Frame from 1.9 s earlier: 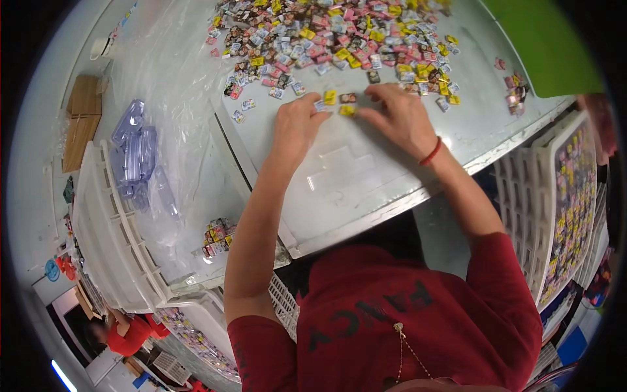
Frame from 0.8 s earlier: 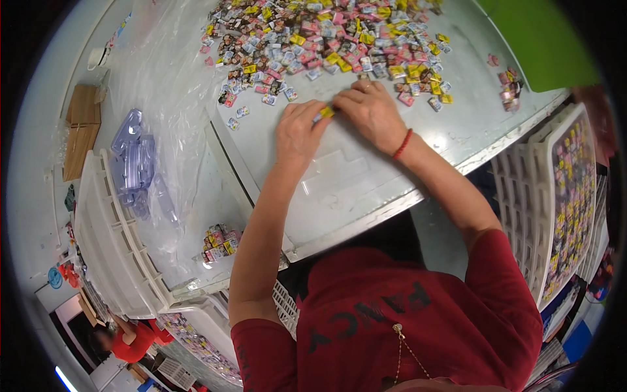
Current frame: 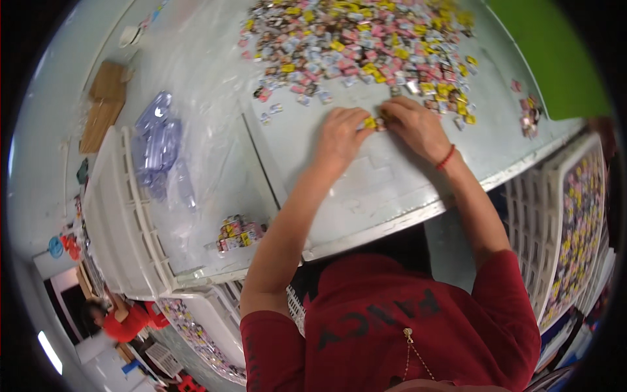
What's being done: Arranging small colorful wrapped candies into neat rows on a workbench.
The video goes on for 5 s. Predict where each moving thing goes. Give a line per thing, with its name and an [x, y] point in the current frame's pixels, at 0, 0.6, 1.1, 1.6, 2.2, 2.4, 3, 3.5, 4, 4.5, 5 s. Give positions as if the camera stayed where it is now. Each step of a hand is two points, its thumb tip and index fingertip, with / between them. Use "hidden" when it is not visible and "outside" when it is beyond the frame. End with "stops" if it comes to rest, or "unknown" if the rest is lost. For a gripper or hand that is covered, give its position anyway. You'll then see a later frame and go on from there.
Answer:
light blue candy: [361, 126] [357, 124] [357, 124] [357, 124] [357, 124] [357, 124] [357, 124] [353, 126] [357, 125] [352, 124] [322, 164]
yellow candy: [369, 122] [368, 121] [368, 121] [368, 121] [365, 123] [362, 125] [363, 121] [363, 123] [366, 123] [361, 122] [358, 150]
black candy: [258, 93] [257, 97] [303, 137] [336, 128] [336, 129] [335, 129] [335, 130] [333, 130] [338, 134] hidden hidden
pink candy: [265, 95] [264, 95] [313, 136] [347, 128] [346, 128] [346, 128] [345, 128] [343, 128] [347, 130] [342, 127] [339, 182]
dark gray candy: [396, 90] [396, 90] [396, 90] [396, 90] [396, 90] [396, 90] [403, 104] [395, 119] [389, 134] [382, 151] [375, 168]
left hand: [366, 128]/[363, 115] [266, 96]/[255, 88] [319, 138]/[298, 121] [346, 143]/[335, 119] [375, 130]/[373, 107] [373, 131]/[372, 110] [337, 145]/[331, 114] [341, 140]/[336, 116] [349, 141]/[349, 116] [345, 132]/[343, 119] [339, 184]/[338, 173]
right hand: [391, 124]/[384, 105] [405, 119]/[400, 106] [380, 115]/[377, 101] [396, 127]/[390, 97] [390, 126]/[388, 109] [385, 134]/[386, 120] [403, 108]/[406, 100] [396, 128]/[390, 102] [382, 133]/[374, 110] [377, 127]/[371, 113] [383, 175]/[377, 159]

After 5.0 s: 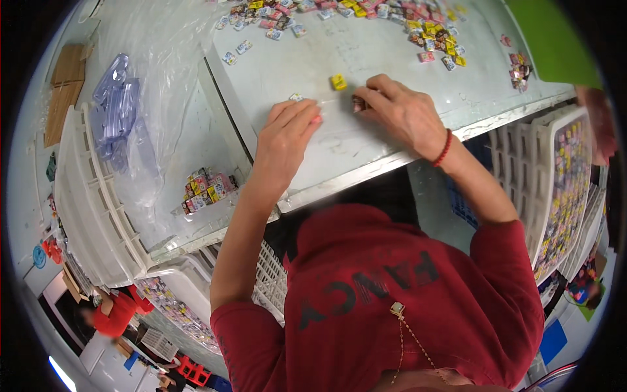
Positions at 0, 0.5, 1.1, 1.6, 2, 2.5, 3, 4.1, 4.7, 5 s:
light blue candy: [296, 98] [296, 98] [296, 98] [292, 99] [372, 132] [361, 121] [359, 120] hidden [360, 121] [360, 121]
yellow candy: [338, 82] [338, 82] [338, 82] [371, 87] [397, 91] [371, 127] [369, 115] stops
dark gray candy: [359, 103] hidden hidden [353, 122] stops
left hand: [317, 121]/[316, 108] [326, 136]/[330, 126] [299, 128]/[292, 113] [293, 104]/[288, 90] [368, 138]/[372, 124] [356, 132]/[358, 123] [353, 133]/[357, 127] [329, 158]/[320, 121] [328, 163]/[320, 125] [356, 86]/[359, 60]
right hand: [368, 112]/[361, 94] [352, 130]/[343, 115] [353, 116]/[351, 89] [348, 81]/[341, 67] [395, 97]/[401, 82] [369, 136]/[373, 119] [374, 131]/[372, 117] [350, 166]/[341, 121] [394, 106]/[405, 73] [407, 68]/[430, 45]

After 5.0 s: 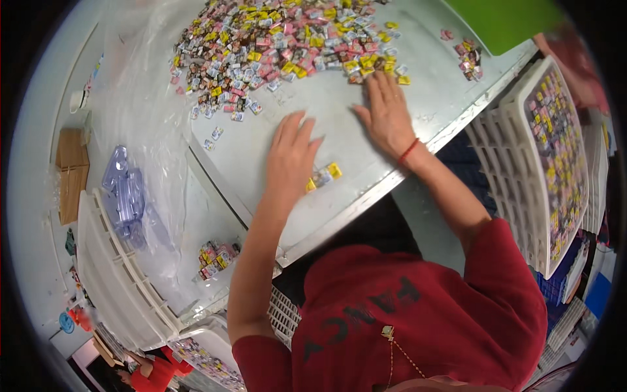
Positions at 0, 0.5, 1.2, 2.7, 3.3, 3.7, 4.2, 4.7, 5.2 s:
clear plastic candy tray: [313, 178] [313, 178] [313, 178] [313, 178] [313, 178] [313, 178] [313, 178] [305, 177] [271, 205]
light blue candy: [326, 174] [326, 174] [326, 174] [326, 174] hidden hidden hidden [324, 173] [289, 197]
yellow candy: [335, 171] [335, 171] [335, 171] [335, 171] hidden hidden hidden [335, 165] [303, 186]
brown candy: [298, 188] [298, 188] [298, 188] [298, 188] hidden hidden hidden [296, 189] [259, 225]
yellow candy: [310, 184] [310, 184] [310, 184] [310, 184] [310, 184] [310, 184] [310, 184] [306, 182] [271, 212]
black candy: [282, 197] [282, 197] [282, 197] [282, 197] hidden hidden hidden [278, 200] [243, 242]
pink candy: [290, 193] [290, 193] [290, 193] [290, 193] hidden hidden hidden [287, 195] [250, 233]
dark gray candy: [317, 179] [317, 179] [317, 179] [317, 179] hidden hidden hidden [315, 178] [278, 207]
pink candy: [356, 101] [356, 101] [356, 101] hidden hidden [305, 173] [299, 169] [300, 167] [261, 195]
light blue candy: hidden [356, 93] [353, 101] [337, 137] [325, 148] [317, 156] [308, 166] [309, 161] [271, 185]
left hand: [314, 143]/[307, 120] [316, 116]/[316, 97] [324, 128]/[321, 104] [296, 137]/[290, 126] [300, 183]/[300, 172] [317, 200]/[301, 169] [319, 209]/[294, 176] [274, 198]/[268, 187] [245, 231]/[237, 222]
right hand: [356, 108]/[368, 77] [371, 100]/[367, 78] [374, 109]/[364, 87] [346, 139]/[337, 126] [317, 172]/[309, 162] [325, 179]/[311, 166] [334, 186]/[319, 166] [341, 159]/[332, 142] [308, 175]/[293, 156]

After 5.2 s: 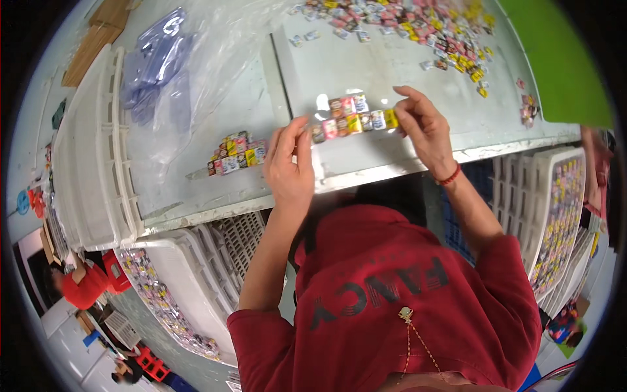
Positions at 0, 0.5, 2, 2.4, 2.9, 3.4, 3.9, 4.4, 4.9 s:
clear plastic candy tray: [352, 119] [239, 142] [264, 158] [257, 154] [249, 165] [256, 170] [349, 128] [369, 125] [369, 129]
light blue candy: [378, 120] [263, 135] hidden hidden hidden hidden hidden hidden hidden
yellow candy: [391, 119] [274, 130] hidden hidden hidden hidden hidden hidden hidden
brown candy: [342, 126] [230, 150] hidden hidden hidden hidden hidden hidden hidden
yellow candy: [354, 123] [242, 144] hidden hidden hidden hidden hidden hidden hidden
black candy: [317, 133] [211, 159] hidden hidden hidden hidden hidden hidden hidden
pink candy: [330, 129] [220, 154] hidden hidden hidden hidden hidden hidden hidden
dark gray candy: [366, 122] [251, 141] hidden hidden hidden hidden hidden hidden hidden
pink candy: [348, 105] [236, 128] hidden hidden hidden hidden hidden hidden hidden
light blue candy: [361, 102] [247, 123] hidden hidden hidden hidden hidden hidden hidden
clear tray filled with candies: [233, 145] hidden [223, 125] [239, 110] stops
left hand: [305, 132]/[302, 119] [203, 153]/[198, 143] [222, 134]/[207, 130] [220, 134]/[204, 133] [209, 163]/[205, 153] [213, 183]/[213, 169] [299, 136]/[301, 125] [385, 148]/[393, 126] [375, 150]/[381, 127]
right hand: [397, 114]/[392, 91] [282, 122]/[272, 106] [224, 133]/[216, 107] [287, 157]/[289, 146] [282, 156]/[281, 149] [300, 156]/[292, 139] [387, 121]/[381, 106] [395, 116]/[393, 99] [400, 109]/[400, 93]

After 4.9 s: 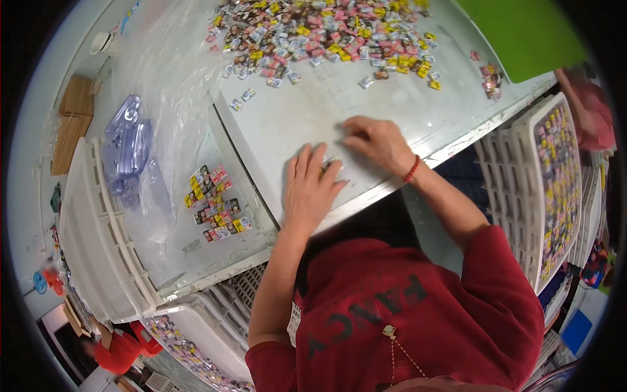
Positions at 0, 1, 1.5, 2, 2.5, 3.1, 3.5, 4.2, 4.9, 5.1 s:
light blue candy: [366, 82] [345, 161] hidden hidden hidden hidden hidden hidden hidden hidden
clear tray filled with candies: [226, 228] [226, 228] [226, 228] [226, 228] [226, 228] [226, 228] [226, 228] [227, 224] [238, 223] [236, 226]
left hand: [340, 184]/[338, 163] [340, 183]/[329, 151] [340, 183]/[331, 151] [348, 181]/[335, 149] [342, 181]/[331, 149] [342, 182]/[330, 152] [354, 186]/[331, 147] [225, 235]/[212, 231] [218, 237]/[208, 228] [215, 238]/[205, 230]
right hand: [352, 137]/[347, 120] [353, 160]/[346, 151] [351, 172]/[341, 162] [362, 169]/[346, 160] [355, 166]/[341, 157] [353, 165]/[347, 160] [360, 178]/[346, 152] [262, 228]/[244, 214] [262, 224]/[244, 212] [260, 223]/[244, 212]

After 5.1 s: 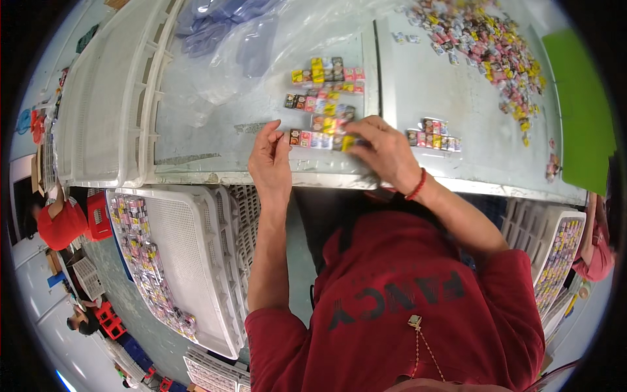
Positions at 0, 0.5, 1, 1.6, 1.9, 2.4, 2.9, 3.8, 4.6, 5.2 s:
clear tray filled with candies: [327, 73] [327, 73] [320, 68] [328, 67] [328, 69] [333, 72] [337, 69] [324, 86] [330, 97] [386, 88]
clear tray filled with candies: [317, 102] [317, 102] [317, 102] [317, 102] [317, 102] [319, 90] [320, 79] [311, 100] [333, 114] [388, 98]
clear tray filled with candies: [322, 136] [320, 102] [316, 106] [310, 107] [312, 105] [316, 104] [316, 105] hidden [331, 125] [377, 102]
left hand: [285, 136]/[277, 121] [283, 100]/[279, 89] [275, 103]/[272, 91] [266, 106]/[261, 96] [270, 102]/[266, 91] [275, 100]/[271, 90] [275, 101]/[271, 89] [283, 120]/[277, 116] [319, 91]/[318, 93] [369, 87]/[360, 77]
right hand: [353, 148]/[349, 127] [354, 106]/[346, 87] [344, 85]/[316, 47] [349, 90]/[334, 55] [345, 90]/[332, 44] [336, 79]/[342, 54] [339, 73]/[346, 61] [329, 85]/[331, 66] [334, 98]/[340, 94] [394, 87]/[378, 67]

